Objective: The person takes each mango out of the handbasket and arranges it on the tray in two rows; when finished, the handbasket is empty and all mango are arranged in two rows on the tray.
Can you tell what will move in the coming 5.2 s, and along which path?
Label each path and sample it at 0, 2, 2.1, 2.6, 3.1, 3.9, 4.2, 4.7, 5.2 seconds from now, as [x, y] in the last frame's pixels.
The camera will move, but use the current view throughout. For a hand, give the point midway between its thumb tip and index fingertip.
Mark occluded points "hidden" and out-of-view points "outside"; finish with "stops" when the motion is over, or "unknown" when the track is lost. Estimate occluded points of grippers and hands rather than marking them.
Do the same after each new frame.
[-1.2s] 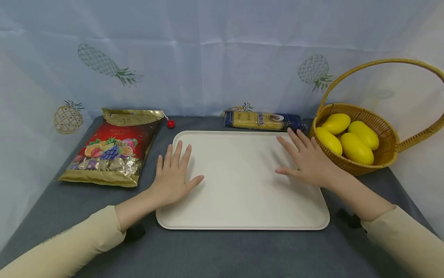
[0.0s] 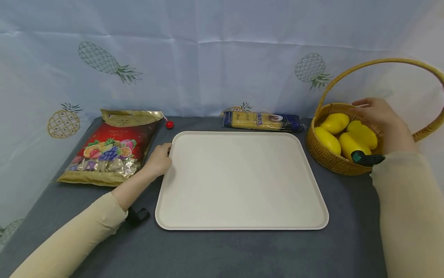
yellow mango: [363, 134] [364, 104] [362, 100] [321, 109] [259, 130] [210, 146] [208, 145] [207, 146] [205, 146]

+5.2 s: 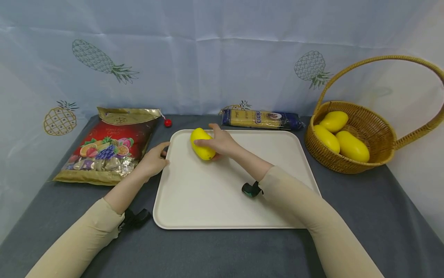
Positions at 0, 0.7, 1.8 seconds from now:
right hand: [202, 132] [208, 131] [206, 140]

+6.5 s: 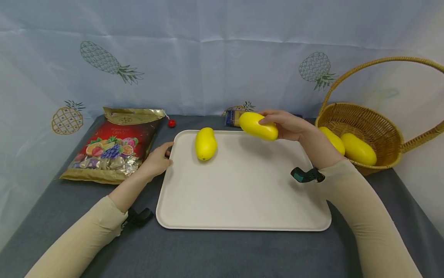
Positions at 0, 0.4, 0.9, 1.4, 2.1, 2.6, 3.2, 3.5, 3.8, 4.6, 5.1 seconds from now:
yellow mango: [258, 126] [243, 132] [236, 138] [232, 142] [230, 144] [232, 145] stops
right hand: [257, 119] [245, 125] [239, 124] [231, 128] [229, 130] [231, 130] [239, 126] [256, 109] [293, 88] [343, 101] [335, 113]

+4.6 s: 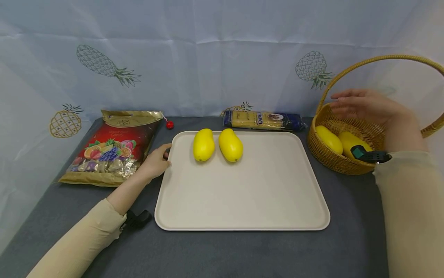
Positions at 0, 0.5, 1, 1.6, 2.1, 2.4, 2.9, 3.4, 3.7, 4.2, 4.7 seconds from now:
yellow mango: [329, 140] [329, 140] [329, 140] [329, 140] [329, 141] [330, 139] [337, 116] [302, 112] [267, 129] [225, 157] [206, 182]
right hand: [339, 100] [332, 112] [330, 123] [327, 132] [325, 133] [327, 132] [339, 107] [305, 101] [268, 119] [224, 145] [204, 171]

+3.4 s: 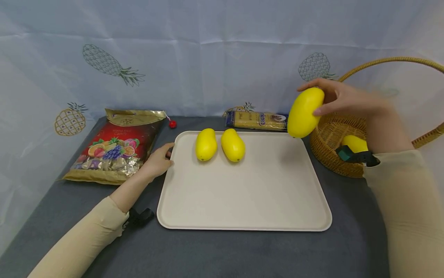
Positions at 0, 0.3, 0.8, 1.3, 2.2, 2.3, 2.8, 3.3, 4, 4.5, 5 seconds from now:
yellow mango: [305, 113] [270, 130] [228, 157] [209, 182] [202, 194] [201, 194] stops
right hand: [308, 102] [271, 120] [226, 145] [207, 171] [197, 183] [196, 183] [195, 180] [196, 178] [213, 158] [275, 106] [336, 100]

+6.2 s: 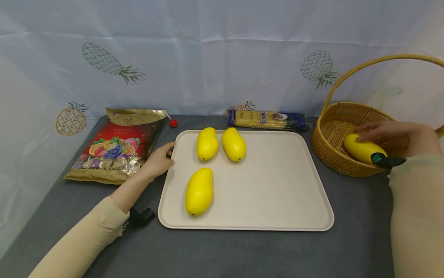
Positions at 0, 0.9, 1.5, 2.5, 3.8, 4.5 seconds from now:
yellow mango: [365, 148] [361, 134] [324, 113] [254, 166] [241, 190] [240, 191]
right hand: [359, 134] [357, 120] [322, 102] [249, 153] [236, 177] [235, 178]

